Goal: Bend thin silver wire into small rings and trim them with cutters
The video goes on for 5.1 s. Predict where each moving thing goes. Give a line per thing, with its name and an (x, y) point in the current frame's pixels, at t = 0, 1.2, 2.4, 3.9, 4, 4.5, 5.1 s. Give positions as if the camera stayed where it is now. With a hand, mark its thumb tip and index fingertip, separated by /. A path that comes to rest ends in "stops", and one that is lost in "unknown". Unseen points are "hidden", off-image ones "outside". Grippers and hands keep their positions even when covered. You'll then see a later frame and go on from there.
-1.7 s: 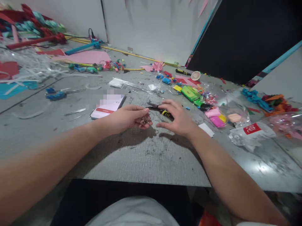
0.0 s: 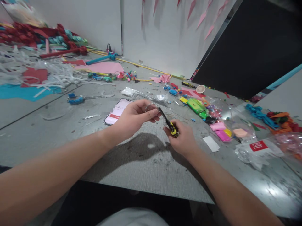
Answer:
black and yellow cutters: (171, 126) (174, 125) (174, 122) (181, 128) stops
small silver wire ring: (152, 111) (153, 112) (152, 114) (159, 127) (157, 125) (155, 127) (155, 130)
left hand: (159, 111)/(156, 112) (161, 113)/(156, 116) (152, 105)/(155, 112) (157, 130)/(162, 126) (160, 132)/(163, 124) (159, 131)/(162, 125) (158, 133)/(158, 131)
right hand: (165, 129)/(168, 128) (168, 126)/(172, 128) (168, 126)/(176, 119) (78, 118)/(77, 123) (77, 117)/(79, 123) (77, 114)/(77, 121) (78, 119)/(79, 124)

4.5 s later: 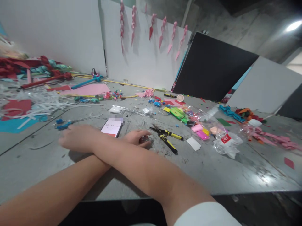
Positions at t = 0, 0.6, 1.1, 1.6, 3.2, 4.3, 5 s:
small silver wire ring: (145, 139) (146, 142) (146, 143) (146, 142) hidden (141, 134) (151, 146)
clear plastic bottle with red label: (235, 136) (235, 136) (235, 136) (235, 136) (235, 136) (234, 131) (214, 194)
white bottle cap: (255, 123) (255, 123) (255, 123) (255, 123) (255, 123) hidden outside
left hand: (149, 143)/(151, 136) (148, 144)/(148, 142) (149, 147)/(149, 144) (149, 146)/(148, 143) (144, 131)/(142, 128) (142, 131)/(139, 129) (203, 210)/(198, 163)
right hand: (70, 139)/(69, 146) (71, 144)/(71, 149) (79, 138)/(77, 143) (68, 144)/(63, 149) (139, 131)/(136, 132) (240, 117)/(246, 114) (268, 172)/(266, 186)

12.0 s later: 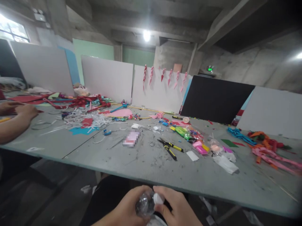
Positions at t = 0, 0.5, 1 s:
clear plastic bottle with red label: (145, 205) (137, 203) (141, 203)
white bottle cap: (158, 199) (148, 193) hidden
left hand: (148, 221)/(153, 198) (141, 216)/(144, 196) (144, 218)/(147, 198)
right hand: (158, 205)/(154, 193) (146, 194)/(150, 197) (150, 188)/(152, 197)

